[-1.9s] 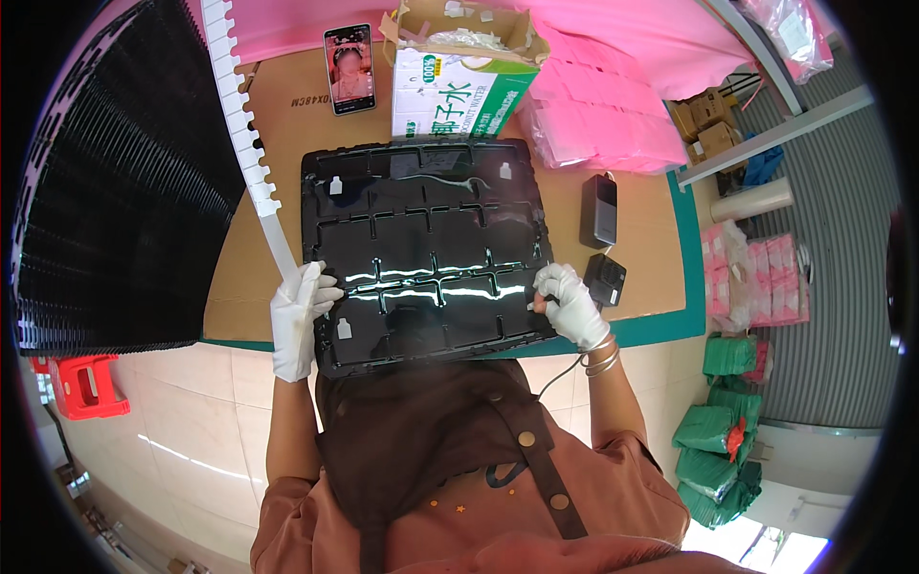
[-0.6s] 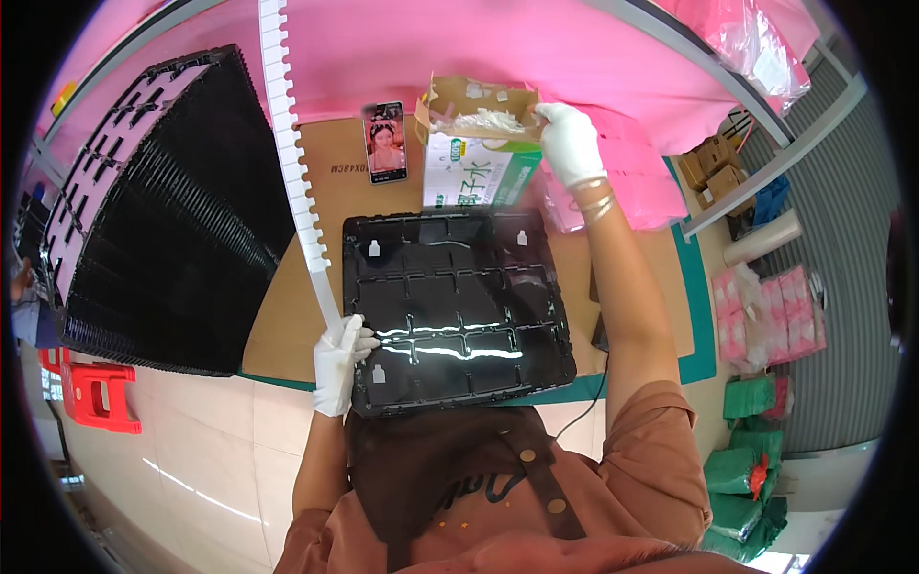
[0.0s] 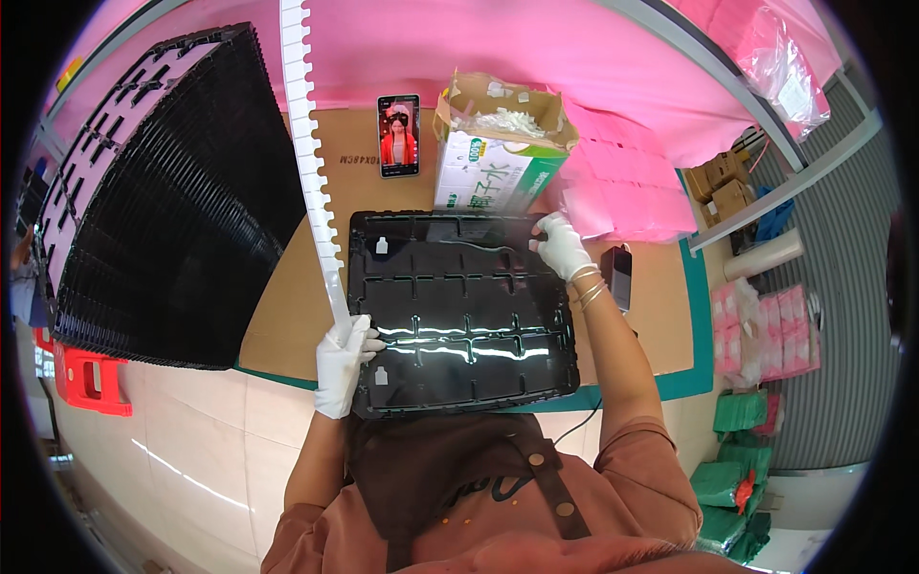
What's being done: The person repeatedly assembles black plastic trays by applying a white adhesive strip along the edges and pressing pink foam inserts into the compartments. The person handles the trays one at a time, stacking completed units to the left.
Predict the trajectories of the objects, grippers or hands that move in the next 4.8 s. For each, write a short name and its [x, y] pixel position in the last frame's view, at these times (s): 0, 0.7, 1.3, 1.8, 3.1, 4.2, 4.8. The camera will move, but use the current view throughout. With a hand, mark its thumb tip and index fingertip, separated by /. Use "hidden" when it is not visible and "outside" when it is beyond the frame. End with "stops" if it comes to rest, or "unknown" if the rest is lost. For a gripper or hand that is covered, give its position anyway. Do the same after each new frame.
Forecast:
long white adhesive strip: [307, 158] [312, 163] [325, 160] [335, 159] [334, 189] stops
right hand: [540, 241]/[541, 237] [552, 230]/[548, 225] [409, 233]/[395, 231] [398, 239]/[397, 235] [399, 375]/[400, 368] stops

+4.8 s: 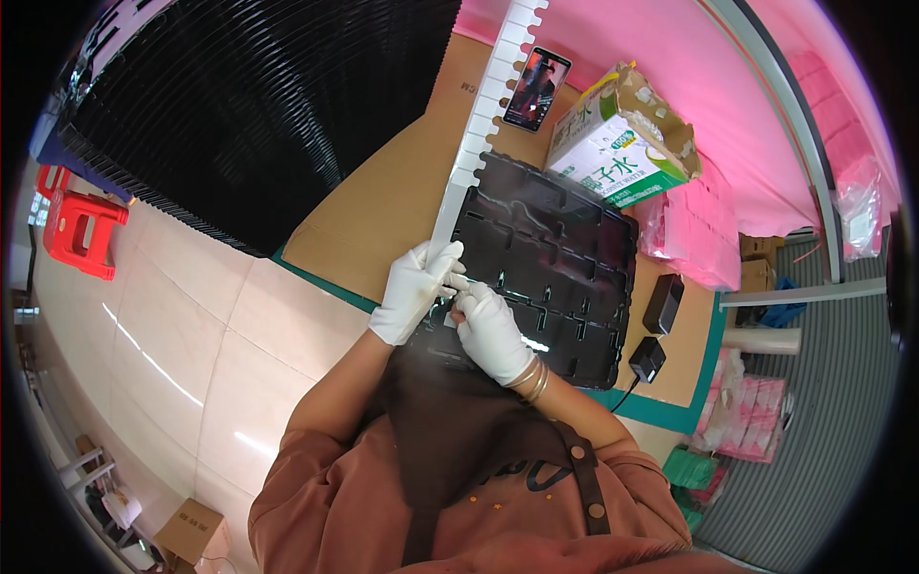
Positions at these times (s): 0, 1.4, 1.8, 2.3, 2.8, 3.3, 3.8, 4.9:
pink foam insert sheet: [698, 222] [707, 217] [701, 222] [558, 267] [522, 270] [523, 273] [522, 272] [534, 273]
long white adhesive strip: [484, 115] [510, 44] stops
left hand: [460, 248]/[459, 252] [546, 278]/[540, 254] [659, 232]/[646, 253] [497, 265]/[488, 258] [459, 245]/[441, 227] [465, 247]/[451, 225] [529, 234]/[519, 193] [439, 294]/[411, 270]
right hand: [458, 315]/[460, 312] [677, 240]/[680, 235] [682, 294]/[683, 292] [558, 358]/[557, 339] [601, 293]/[611, 307] [605, 296]/[611, 303] [619, 226]/[609, 216] [622, 340]/[626, 341]

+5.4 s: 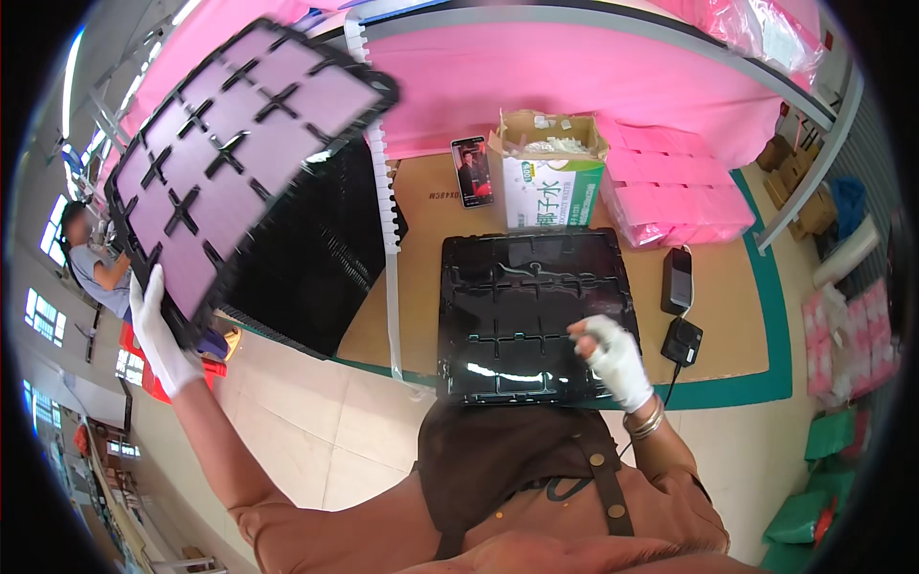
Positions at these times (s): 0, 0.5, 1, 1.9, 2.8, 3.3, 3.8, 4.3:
long white adhesive strip: [383, 194] [383, 194] [383, 194] [361, 173] [365, 209] [374, 194] [377, 198] [387, 202]
purple tape reel: [395, 10] [395, 10] [375, 9] [347, 8] hidden hidden hidden hidden
small white adhesive tab: hidden hidden hidden hidden hidden hidden [447, 287] [470, 268]
left hand: [156, 269]/[148, 254] [167, 258]/[169, 258] [162, 261]/[165, 253] [388, 311]/[386, 320] [390, 423]/[390, 426] [410, 329]/[419, 323] [395, 324]/[400, 320] [417, 328]/[425, 325]
right hand: [577, 342]/[576, 331] [546, 364]/[543, 357] [519, 371]/[515, 361] [360, 11]/[355, 1] outside [427, 342]/[427, 334] [466, 280]/[460, 278] [473, 265]/[478, 252]

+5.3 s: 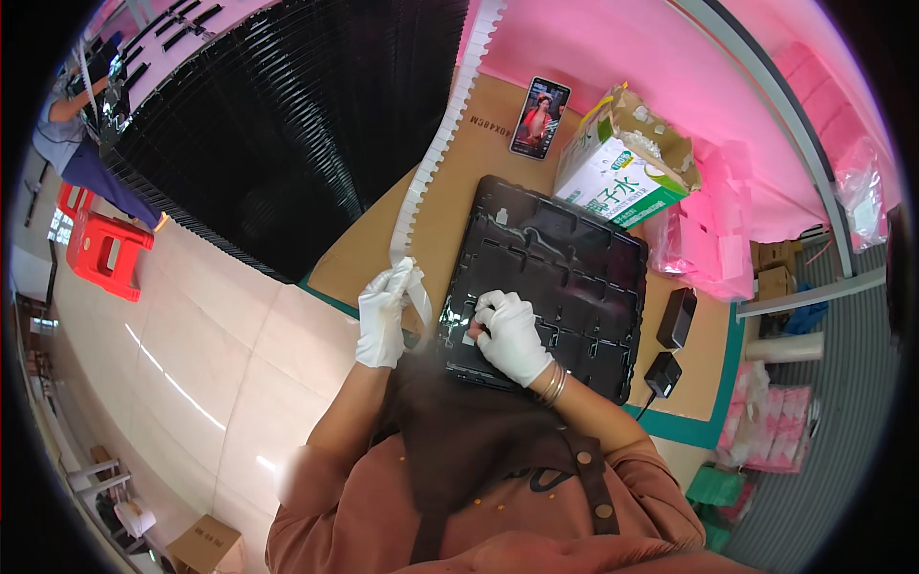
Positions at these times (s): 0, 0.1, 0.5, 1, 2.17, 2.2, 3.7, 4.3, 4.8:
long white adhesive strip: [438, 143] [439, 149] [452, 136] [473, 103] [477, 124] [480, 125] [465, 113] [460, 118] [463, 121]
small white adhesive tab: hidden hidden hidden [499, 330] [626, 265] stops
left hand: [403, 266]/[412, 262] [404, 269]/[412, 265] [445, 284]/[452, 280] [454, 273]/[461, 276] [490, 285]/[493, 290] [493, 286]/[497, 290] [471, 296]/[471, 300] stops
right hand: [475, 335]/[483, 326] [469, 340]/[484, 324] [465, 318]/[473, 300] [507, 334]/[517, 336] [543, 296]/[550, 290] [513, 309]/[519, 302] [618, 381]/[621, 368] [614, 377]/[619, 372] [620, 377]/[622, 376]

